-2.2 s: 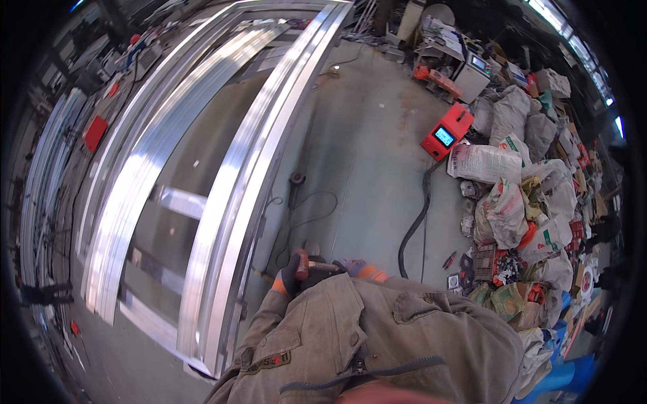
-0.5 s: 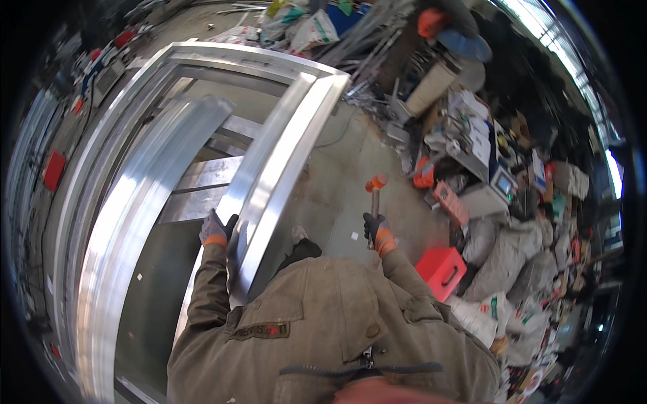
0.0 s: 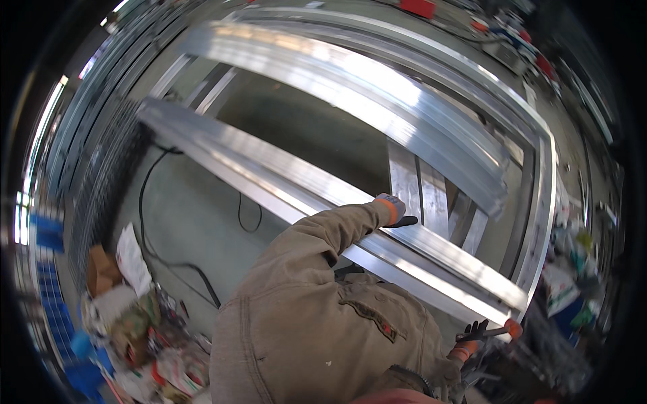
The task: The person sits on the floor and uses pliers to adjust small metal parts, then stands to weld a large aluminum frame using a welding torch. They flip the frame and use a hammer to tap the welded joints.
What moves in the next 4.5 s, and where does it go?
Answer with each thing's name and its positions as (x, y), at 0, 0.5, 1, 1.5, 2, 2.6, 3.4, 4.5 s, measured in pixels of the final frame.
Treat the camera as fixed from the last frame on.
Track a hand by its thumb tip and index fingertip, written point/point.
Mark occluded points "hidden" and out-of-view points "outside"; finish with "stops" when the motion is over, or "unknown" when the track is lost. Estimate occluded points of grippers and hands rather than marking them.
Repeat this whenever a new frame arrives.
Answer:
orange mallet with wooden handle: (493, 332) (505, 310) (507, 308) (509, 306) (507, 307) (509, 308) (509, 310) (525, 301)
long aluminum profile bar: (329, 186) (337, 190) (342, 194) (339, 192) (338, 193) (339, 194) (388, 217) (383, 215)
left hand: (415, 221)/(396, 216) (422, 220)/(403, 212) (416, 222)/(396, 215) (413, 219)/(391, 212) (411, 221)/(391, 214) (411, 222)/(391, 216) (419, 259)/(428, 229) (408, 253)/(422, 233)
right hand: (484, 324)/(482, 323) (510, 298)/(506, 293) (505, 295)/(499, 292) (506, 292)/(496, 292) (504, 293)/(496, 293) (505, 294)/(496, 294) (498, 299)/(494, 304) (522, 313)/(524, 312)

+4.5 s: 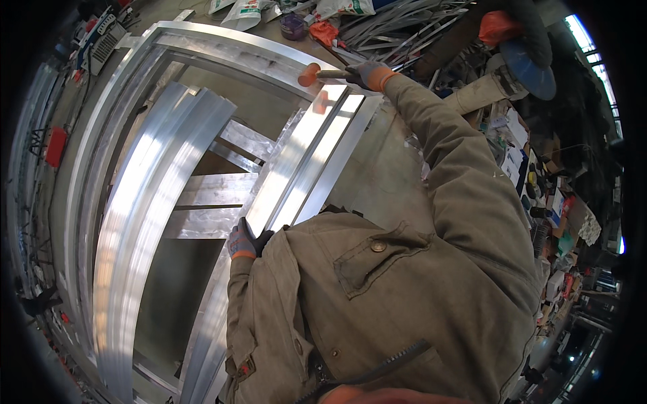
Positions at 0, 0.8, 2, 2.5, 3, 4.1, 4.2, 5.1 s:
orange mallet with wooden handle: (333, 74) (356, 66) (342, 75) (278, 158) (248, 355) outside outside outside
long aluminum profile bar: (221, 273) (221, 282) (222, 288) (219, 301) (201, 267) stops
left hand: (260, 233)/(241, 216) (269, 231)/(240, 217) (266, 232)/(236, 218) (276, 233)/(245, 227) (298, 349)/(287, 350) (291, 399)/(286, 397) outside/(278, 403) outside
right hand: (348, 80)/(348, 73) (369, 75)/(371, 69) (356, 85)/(361, 84) (294, 172)/(295, 178) (267, 356)/(275, 349) outside outside outside

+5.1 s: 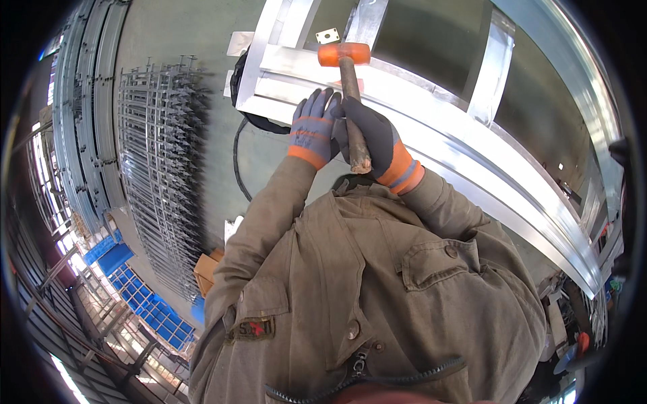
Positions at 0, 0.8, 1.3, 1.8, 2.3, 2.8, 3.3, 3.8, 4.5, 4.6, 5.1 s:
orange mallet with wooden handle: (350, 89) (298, 60) (281, 61) (295, 54) (306, 57) (303, 63) (310, 65) (333, 65) (341, 66) (340, 66) (314, 51)
long aluminum profile bar: (521, 164) (491, 128) (482, 131) (474, 121) (467, 125) (469, 127) (473, 131) (471, 120) (465, 114) (466, 115) (466, 121)
left hand: (336, 131)/(338, 98) (336, 76)/(342, 60) (337, 69)/(347, 56) (311, 55)/(336, 51) (303, 59)/(330, 56) (307, 58)/(320, 53) (320, 68)/(328, 60) (320, 88)/(330, 62) (316, 95)/(325, 64) (317, 94)/(325, 64) (327, 82)/(326, 69)
right hand: (349, 115)/(337, 119) (283, 90)/(283, 82) (267, 76)/(266, 73) (278, 75)/(277, 63) (295, 56)/(289, 59) (297, 61)/(287, 65) (299, 69)/(294, 67) (315, 89)/(314, 77) (327, 85)/(323, 80) (324, 87)/(322, 76) (306, 64)/(302, 57)

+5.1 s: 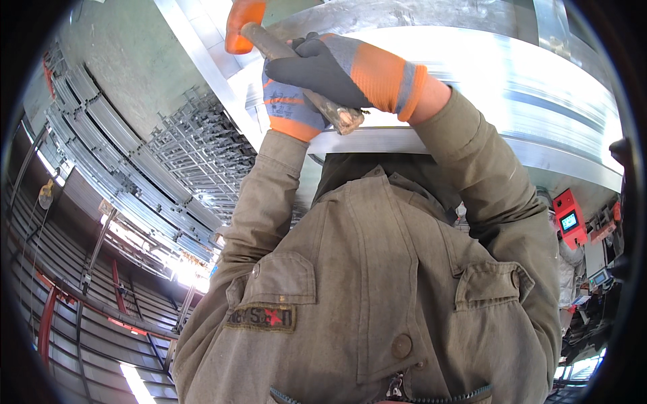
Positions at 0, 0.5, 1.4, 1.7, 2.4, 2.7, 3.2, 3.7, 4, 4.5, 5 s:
orange mallet with wooden handle: (280, 59) (276, 59) (277, 55) (304, 24) (227, 131) (207, 142) (253, 55) (272, 93) (295, 65) (180, 165) hidden
long aluminum profile bar: (558, 76) (564, 78) (571, 78) (574, 82) (588, 107) stops
silver welding torch with black cable: (222, 102) (222, 102) (222, 102) (222, 102) (232, 40) (161, 87) (160, 169) (168, 163) (167, 160) (180, 149) (346, 277)
left hand: (332, 73)/(318, 51) (333, 82)/(325, 61) (333, 89)/(321, 65) (340, 84)/(323, 51) (247, 56)/(256, 56) (185, 108)/(194, 101) (177, 181)/(180, 171) (190, 185)/(194, 174) (190, 188)/(195, 171) (211, 201)/(213, 172) (288, 250)/(310, 222)
right hand: (283, 88)/(273, 74) (286, 82)/(265, 65) (303, 86)/(275, 67) (290, 54)/(307, 41) (237, 172)/(245, 143) (216, 177)/(221, 155) (228, 66)/(231, 71) (256, 105)/(263, 107) (279, 94)/(288, 94) (203, 209)/(196, 185) (306, 284)/(335, 252)

